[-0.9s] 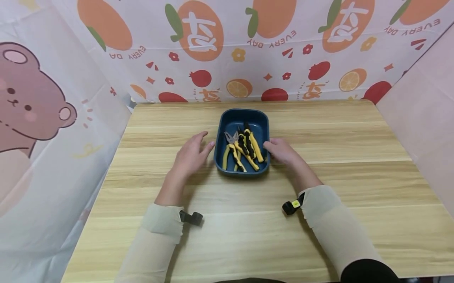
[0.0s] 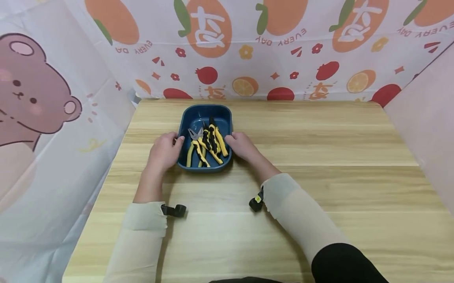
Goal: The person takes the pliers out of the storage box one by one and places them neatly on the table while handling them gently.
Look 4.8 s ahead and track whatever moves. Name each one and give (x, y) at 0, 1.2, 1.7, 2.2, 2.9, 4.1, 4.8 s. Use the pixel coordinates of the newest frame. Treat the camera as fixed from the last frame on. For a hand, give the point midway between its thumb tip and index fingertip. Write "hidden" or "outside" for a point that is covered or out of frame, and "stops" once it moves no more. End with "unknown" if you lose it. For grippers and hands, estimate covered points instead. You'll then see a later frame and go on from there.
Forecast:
yellow and black combination pliers: (200, 148) (200, 148) (200, 148) (200, 148) (200, 148) (200, 148) (188, 138)
right hand: (218, 140) (213, 137) (213, 137) (213, 138) (208, 130) (179, 144) (180, 143)

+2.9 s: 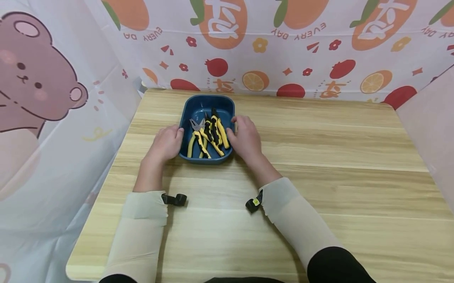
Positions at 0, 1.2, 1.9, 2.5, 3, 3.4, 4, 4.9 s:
yellow and black combination pliers: (201, 138) (201, 138) (199, 134) (199, 134) (197, 131) (201, 124) (210, 121) (215, 118)
right hand: (216, 125) (186, 137) (187, 136) (186, 133) (182, 128) (183, 121) (190, 116) (194, 113)

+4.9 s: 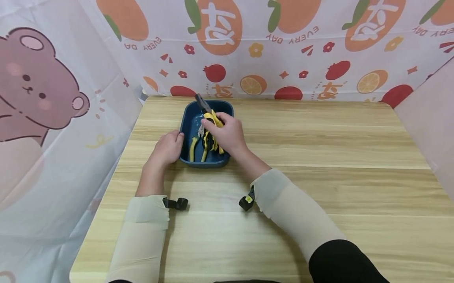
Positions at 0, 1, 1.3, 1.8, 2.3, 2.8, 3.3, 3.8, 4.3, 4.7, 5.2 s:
yellow and black combination pliers: (212, 119) (245, 121) (250, 124) (252, 134) (250, 136) stops
right hand: (193, 117) (231, 120) (235, 123) (239, 131) (237, 133) stops

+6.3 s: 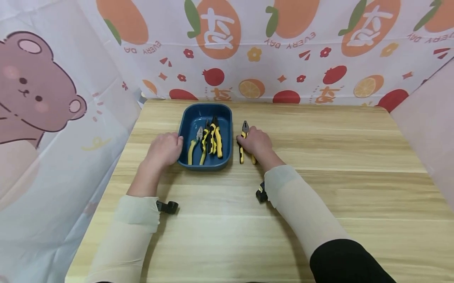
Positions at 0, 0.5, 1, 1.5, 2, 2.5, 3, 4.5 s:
yellow and black combination pliers: (216, 138) (216, 138) (216, 138) (216, 138) (216, 138) (215, 131) (214, 125) (205, 134)
right hand: (233, 136) (233, 136) (233, 136) (232, 135) (225, 124) (194, 131) (197, 135) (187, 141)

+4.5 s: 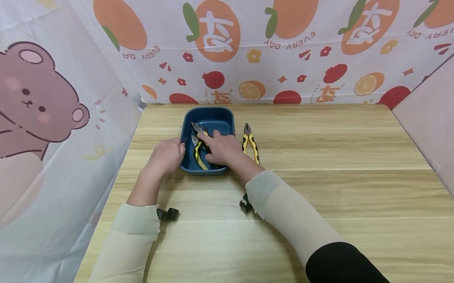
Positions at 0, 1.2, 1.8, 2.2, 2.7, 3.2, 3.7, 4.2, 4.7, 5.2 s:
yellow and black combination pliers: (207, 138) (204, 140) (203, 139) (203, 138) (204, 136) (206, 134) (221, 123) (241, 120) (268, 130) (275, 138)
right hand: (189, 146) (189, 140) (189, 140) (189, 140) (191, 137) (191, 135) (204, 119) (227, 113) (252, 121) (260, 130)

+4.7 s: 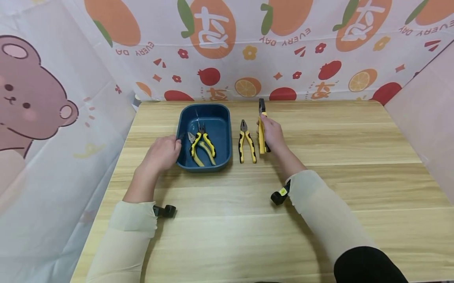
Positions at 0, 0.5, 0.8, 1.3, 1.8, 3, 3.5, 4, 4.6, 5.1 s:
yellow and black combination pliers: (263, 127) (271, 134) (274, 134) (273, 135) (275, 136) (268, 139) stops
right hand: (248, 118) (255, 127) (260, 129) (259, 128) (261, 133) (255, 134) stops

